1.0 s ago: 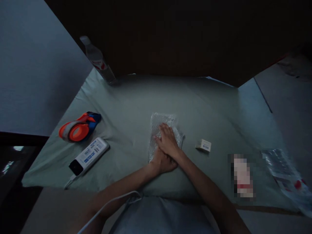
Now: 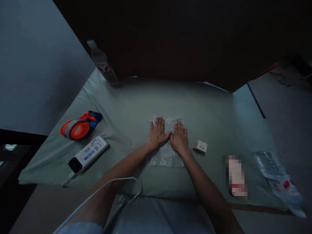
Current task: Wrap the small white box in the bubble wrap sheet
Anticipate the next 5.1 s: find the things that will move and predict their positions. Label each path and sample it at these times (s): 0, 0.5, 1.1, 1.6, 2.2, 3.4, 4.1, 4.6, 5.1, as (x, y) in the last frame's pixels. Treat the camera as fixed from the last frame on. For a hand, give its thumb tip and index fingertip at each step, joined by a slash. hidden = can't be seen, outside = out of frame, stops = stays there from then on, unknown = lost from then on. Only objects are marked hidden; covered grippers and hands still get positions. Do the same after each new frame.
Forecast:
small white box: (200, 146) (200, 146) (200, 146) (198, 145) (170, 142) (168, 145) stops
clear bubble wrap sheet: (166, 142) (166, 138) (166, 140) (165, 138) (167, 139) (167, 139) (168, 131) stops
left hand: (171, 132)/(164, 120) (167, 134)/(166, 124) (163, 174)/(170, 158) (166, 162)/(173, 153) (173, 165)/(181, 156) (171, 168)/(176, 163) (161, 151)/(162, 151) (163, 144)/(161, 144) (165, 144)/(167, 140)
right hand: (172, 134)/(176, 124) (168, 132)/(171, 123) (171, 155)/(170, 141) (194, 151)/(199, 140) (169, 146)/(169, 136) (167, 150)/(166, 137) (181, 150)/(180, 151) (178, 143)/(177, 143) (180, 146)/(176, 145)

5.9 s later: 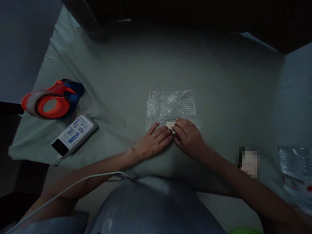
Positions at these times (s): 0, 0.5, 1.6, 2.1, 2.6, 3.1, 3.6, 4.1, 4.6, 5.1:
small white box: (171, 126) (174, 121) (172, 120) (173, 115) (173, 117) (173, 113) (171, 129) (171, 119) (172, 120) (175, 124)
clear bubble wrap sheet: (172, 112) (172, 107) (172, 107) (172, 108) (172, 108) (173, 107) (171, 122) (172, 119) (169, 120) (174, 125)
left hand: (166, 141)/(174, 137) (169, 126)/(174, 114) (170, 126)/(172, 113) (171, 115)/(170, 110) (171, 117)/(171, 110) (172, 114)/(170, 102) (167, 134)/(168, 121) (168, 117)/(163, 109) (163, 119)/(154, 113) (156, 107)/(152, 115)
right hand: (176, 135)/(170, 128) (174, 126)/(171, 114) (173, 127)/(171, 115) (174, 117)/(170, 110) (175, 118)/(170, 110) (176, 120)/(174, 109) (174, 135)/(173, 125) (174, 118)/(175, 108) (174, 119)/(176, 116) (175, 126)/(176, 122)

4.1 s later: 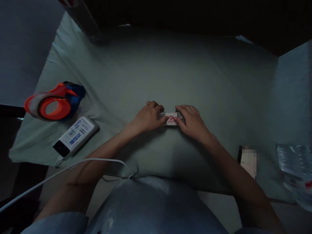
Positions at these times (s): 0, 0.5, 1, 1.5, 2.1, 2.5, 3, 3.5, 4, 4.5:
small white box: (171, 119) (172, 120) (175, 124) (170, 126) (170, 132) (167, 133) (166, 137) (165, 136) (167, 137) (168, 135)
clear bubble wrap sheet: (172, 119) (169, 120) (173, 125) (169, 125) (169, 131) (166, 138) (163, 146) (165, 149) (164, 147) (166, 145)
left hand: (167, 117)/(163, 110) (163, 119)/(154, 113) (156, 108)/(153, 116) (174, 125)/(170, 120) (175, 135)/(171, 126) (173, 131)/(171, 126) (172, 134)/(171, 128) (167, 128)/(165, 126) (170, 130)/(162, 125) (170, 131)/(162, 126)
right hand: (174, 118)/(174, 109) (174, 119)/(175, 116) (175, 126)/(176, 122) (170, 130)/(172, 124) (171, 121)/(172, 119) (172, 125)/(171, 125) (174, 140)/(163, 132) (174, 143)/(162, 135) (177, 147)/(187, 141) (171, 152)/(165, 150)

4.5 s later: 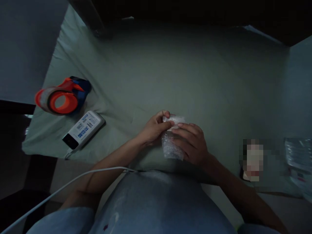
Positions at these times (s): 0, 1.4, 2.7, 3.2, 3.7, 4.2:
small white box: (174, 127) (170, 127) hidden (159, 135) (155, 140) (165, 133)
clear bubble wrap sheet: (173, 137) (169, 127) hidden (159, 132) (156, 137) (164, 132)
left hand: (177, 123)/(168, 119) (168, 121)/(163, 121) unknown
right hand: (178, 143)/(172, 142) (169, 120)/(171, 114) (166, 139)/(169, 142) (171, 142)/(172, 146) (182, 147)/(183, 152) (188, 129)/(191, 130)

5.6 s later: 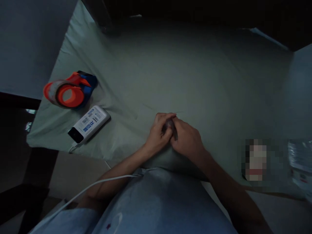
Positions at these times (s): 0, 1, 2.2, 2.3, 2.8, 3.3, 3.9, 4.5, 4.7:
small white box: hidden (183, 119) (183, 116) (186, 119) (186, 116) (186, 116) (171, 117) (168, 114) (168, 114)
clear bubble wrap sheet: (170, 125) (182, 119) (181, 117) (184, 119) (186, 120) (184, 120) (176, 115) (185, 121) (181, 123)
left hand: (170, 125)/(176, 116) (177, 120)/(178, 104) (179, 122)/(183, 105) (178, 123)/(183, 105) (179, 131)/(180, 140) (184, 130)/(178, 114) (168, 119)/(168, 108) (182, 131)/(187, 120) (160, 117)/(164, 106)
right hand: (173, 131)/(169, 119) (181, 127)/(186, 119) (186, 120)/(184, 120) (196, 112)/(196, 112) (232, 112)/(235, 111) (200, 123)/(196, 124) (183, 122)/(182, 123) (195, 124)/(198, 130) (201, 125)/(203, 131)

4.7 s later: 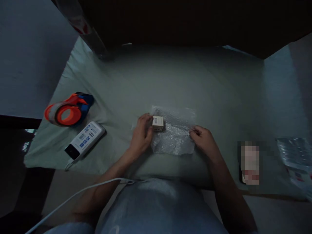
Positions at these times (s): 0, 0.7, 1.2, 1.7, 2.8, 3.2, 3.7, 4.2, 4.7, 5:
small white box: (158, 124) (158, 127) (158, 127) (158, 127) (158, 127) (158, 128) (158, 124) (192, 116) (207, 114) (207, 114)
clear bubble wrap sheet: (172, 131) (167, 129) (167, 130) (167, 130) (170, 128) (170, 128) (161, 127) (167, 128) (167, 129) (169, 129)
left hand: (151, 128)/(154, 117) (192, 156)/(193, 142) (201, 151)/(205, 144) (194, 143)/(194, 145) (187, 156)/(194, 152) (173, 153)/(176, 155) (160, 140)/(159, 135) (168, 136)/(166, 120) (165, 133)/(165, 123) (165, 132)/(162, 117)
right hand: (190, 131)/(193, 137) (218, 138)/(215, 135) (215, 137)/(197, 129) (199, 148)/(201, 140) (220, 162)/(218, 158) (161, 133)/(159, 120) (157, 130)/(160, 116) (186, 119)/(195, 110) (185, 123)/(187, 108) (172, 135)/(177, 120)

